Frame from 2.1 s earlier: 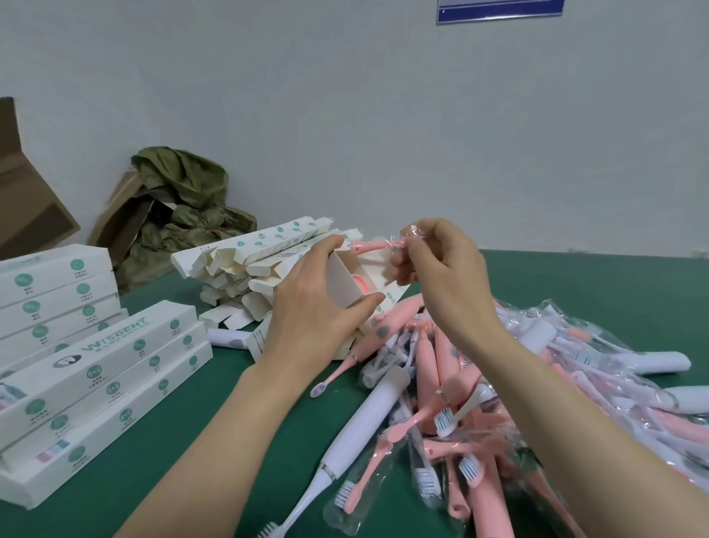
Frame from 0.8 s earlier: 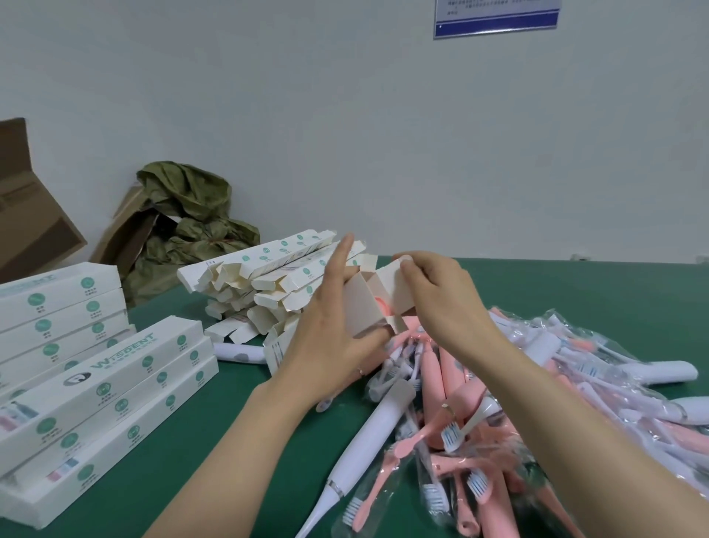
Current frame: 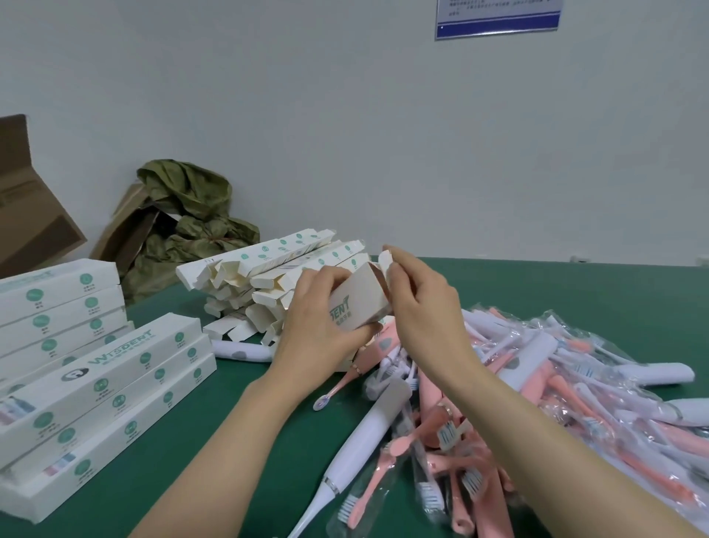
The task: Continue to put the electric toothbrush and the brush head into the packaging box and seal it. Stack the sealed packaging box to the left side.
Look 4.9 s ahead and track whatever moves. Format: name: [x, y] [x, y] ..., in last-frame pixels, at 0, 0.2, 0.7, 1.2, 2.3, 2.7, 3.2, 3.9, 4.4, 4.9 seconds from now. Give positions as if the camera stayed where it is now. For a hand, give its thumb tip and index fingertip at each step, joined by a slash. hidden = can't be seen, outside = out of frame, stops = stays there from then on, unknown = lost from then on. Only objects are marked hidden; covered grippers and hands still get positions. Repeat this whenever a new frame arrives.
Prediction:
white Wisdent toothbrush box: [338, 313] [332, 314] [313, 306] [93, 349] [106, 340] stops
white Wisdent toothbrush box: hidden hidden hidden [308, 266] [369, 257] [389, 262] [393, 254] [358, 297] [344, 304] [336, 314]
left hand: [380, 324]/[358, 278] [381, 324]/[360, 282] [380, 302]/[357, 251] [192, 330]/[166, 310] [359, 276]/[360, 254] [397, 275]/[346, 213] [424, 265]/[423, 215] [413, 300]/[392, 244] [410, 299]/[385, 242] [396, 298]/[387, 239]
right hand: [394, 266]/[367, 270] [379, 271]/[365, 246] [388, 267]/[384, 231] [370, 352]/[378, 362] [406, 288]/[401, 244] [417, 298]/[426, 280] [439, 192]/[408, 185] [414, 226]/[391, 212] [403, 240]/[392, 219] [379, 265]/[390, 220]

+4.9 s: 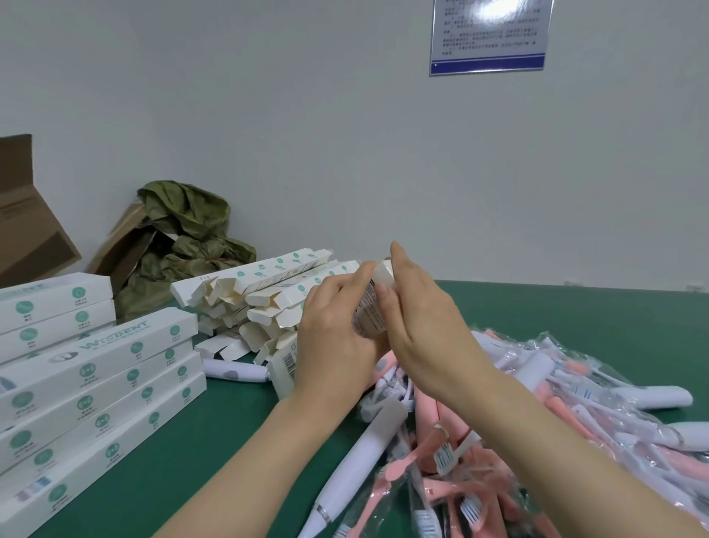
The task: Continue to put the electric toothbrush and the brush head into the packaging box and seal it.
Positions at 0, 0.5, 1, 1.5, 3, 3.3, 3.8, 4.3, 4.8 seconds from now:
white Wisdent toothbrush box: [332, 329] [320, 268] [367, 299] [331, 309] [286, 320] [275, 339] [294, 341] [290, 342] [304, 343]
pink electric toothbrush: [383, 364] [383, 364] [383, 364] [383, 364] [365, 376] [412, 287] [403, 269] [341, 302] [359, 310]
left hand: [394, 313]/[384, 255] [337, 245]/[282, 229] [334, 267]/[271, 228] [379, 324]/[351, 256] [335, 301]/[334, 265] [335, 305]/[327, 283] [364, 318]/[356, 281] [354, 306]/[342, 272] [369, 320]/[356, 285]
right hand: [377, 280]/[387, 237] [389, 295]/[390, 328] [436, 269]/[434, 274] [410, 271]/[403, 281] [367, 354]/[377, 371] [434, 271]/[432, 284] [422, 244]/[424, 250] [408, 300]/[404, 309] [417, 310]/[427, 317]

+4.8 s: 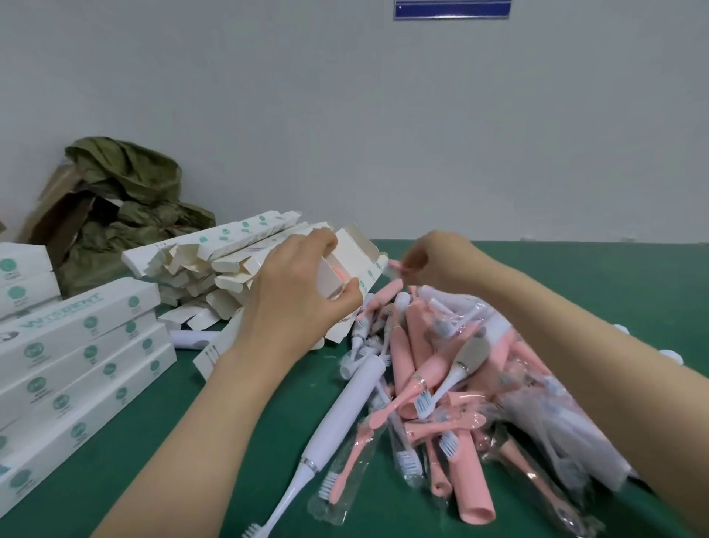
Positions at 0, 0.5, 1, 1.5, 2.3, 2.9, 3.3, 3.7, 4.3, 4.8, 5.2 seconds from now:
white Wisdent toothbrush box: [282, 308] [298, 319] [308, 319] [289, 306] [274, 315] [280, 316] [308, 301] [302, 301] [309, 294] [312, 293] [310, 286]
pink electric toothbrush: [338, 272] hidden hidden hidden [335, 292] [338, 293] [361, 287] [360, 282] [357, 274] [361, 274] hidden
wrapped pink brush head: [401, 267] [393, 244] [374, 255] [344, 257] hidden hidden hidden hidden hidden hidden hidden
wrapped pink brush head: [347, 466] [347, 466] [347, 466] [347, 466] [344, 479] [354, 297] [363, 237] [339, 244] hidden hidden hidden
left hand: [348, 281]/[332, 246] [377, 301]/[347, 251] [388, 296]/[355, 249] [366, 282]/[333, 233] [350, 293]/[320, 240] [363, 288]/[321, 240] [375, 290]/[343, 235] [373, 285]/[335, 228] [371, 275]/[334, 223] [379, 275]/[336, 216] [360, 261]/[336, 236]
right hand: [393, 269]/[403, 276] [385, 244]/[391, 243] [361, 263]/[377, 255] [380, 265]/[338, 248] [339, 533]/[313, 495] [371, 264]/[373, 260] [402, 213]/[398, 210] [352, 238]/[339, 239] [367, 248]/[362, 211] [371, 243]/[357, 236] [343, 246]/[320, 218]

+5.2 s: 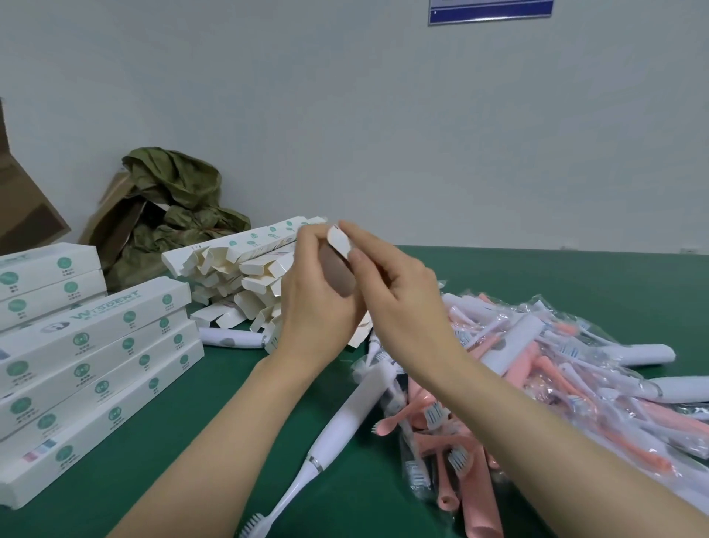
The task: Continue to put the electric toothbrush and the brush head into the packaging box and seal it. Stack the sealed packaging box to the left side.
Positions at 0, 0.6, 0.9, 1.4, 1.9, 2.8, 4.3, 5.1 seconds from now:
white Wisdent toothbrush box: [316, 288] [328, 290] [330, 290] [187, 256] [70, 305] [86, 297] stops
white Wisdent toothbrush box: [238, 242] [238, 242] [238, 242] [238, 242] [238, 242] [275, 228] [374, 227] [348, 247]
left hand: [371, 265]/[347, 241] [384, 293]/[361, 257] [380, 290]/[359, 250] [273, 257]/[239, 236] [155, 297]/[117, 282] [260, 224]/[268, 216] [418, 237]/[401, 164] [405, 252]/[351, 182]
right hand: [354, 250]/[333, 223] [376, 253]/[370, 223] [374, 274]/[372, 233] [371, 279]/[364, 269] [357, 354]/[365, 361] [365, 320]/[371, 332] [428, 175]/[402, 141] [402, 191]/[389, 146]

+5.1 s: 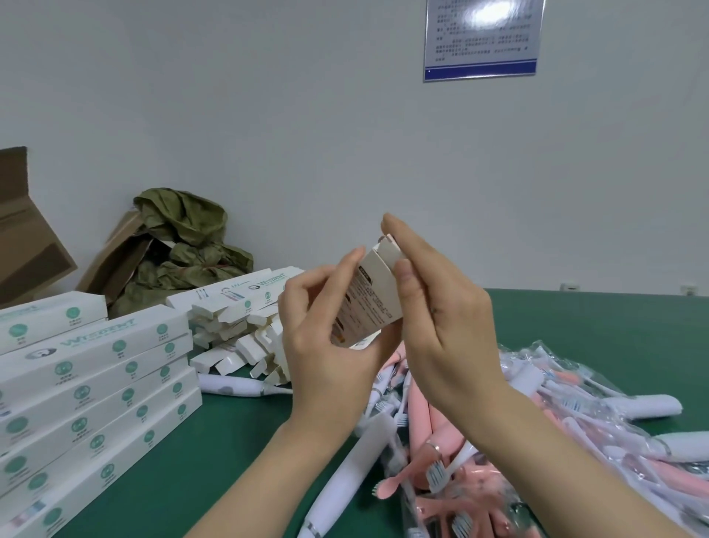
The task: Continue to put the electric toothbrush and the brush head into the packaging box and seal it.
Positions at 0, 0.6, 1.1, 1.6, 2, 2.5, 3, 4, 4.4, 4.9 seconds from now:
white Wisdent toothbrush box: [349, 311] [319, 335] [356, 284] [323, 337] [327, 339] [323, 344] [292, 329] [266, 376] [306, 349] [297, 344]
white electric toothbrush: [343, 479] [343, 479] [343, 479] [343, 479] [343, 479] [343, 479] [338, 492] [431, 269] [356, 308] [333, 309]
left hand: [404, 310]/[352, 246] [386, 324]/[354, 266] [308, 281]/[310, 254] [387, 332]/[353, 265] [372, 326]/[373, 315] [388, 325]/[374, 297] [334, 303]/[330, 269] [350, 337]/[338, 300] [363, 322]/[350, 276] [348, 310]/[336, 272]
right hand: [399, 256]/[387, 214] [361, 296]/[361, 243] [424, 295]/[418, 305] [387, 283]/[378, 301] [388, 303]/[380, 307] [376, 330]/[375, 314] [381, 455]/[344, 430] [483, 236]/[488, 213] [375, 291]/[382, 260] [399, 299]/[379, 289]

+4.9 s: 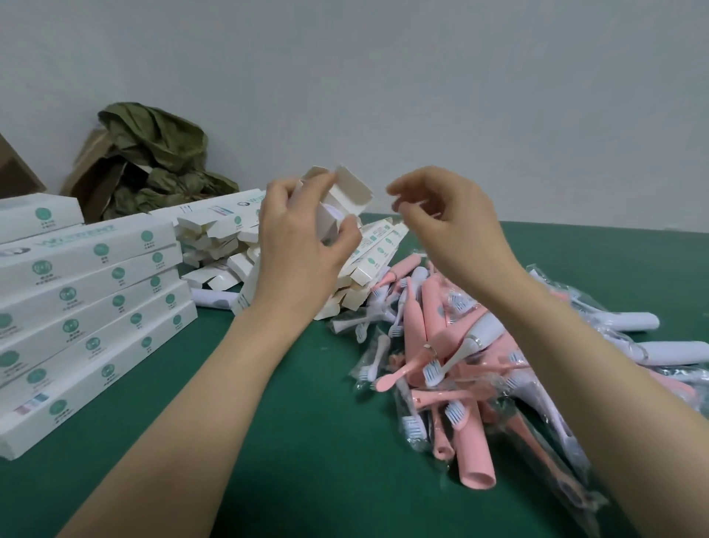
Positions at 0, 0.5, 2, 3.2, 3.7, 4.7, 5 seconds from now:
white Wisdent toothbrush box: [294, 250] [283, 255] [308, 242] [284, 245] [286, 253] [307, 246] [312, 247]
wrapped white brush head: [374, 361] [374, 361] [373, 183] hidden hidden hidden hidden
wrapped white brush head: [358, 322] [358, 322] [358, 322] [358, 322] [381, 241] [357, 190] [363, 199]
left hand: [349, 216]/[335, 175] [343, 217]/[329, 176] [365, 236]/[338, 181] [346, 220]/[311, 172] [353, 238]/[329, 192] [370, 231]/[333, 179] [382, 237]/[345, 179]
right hand: [404, 205]/[382, 193] [371, 333]/[346, 322] [369, 200]/[364, 192] [369, 294]/[354, 294] [399, 235]/[385, 237] [367, 201]/[356, 157] [372, 194]/[369, 185]

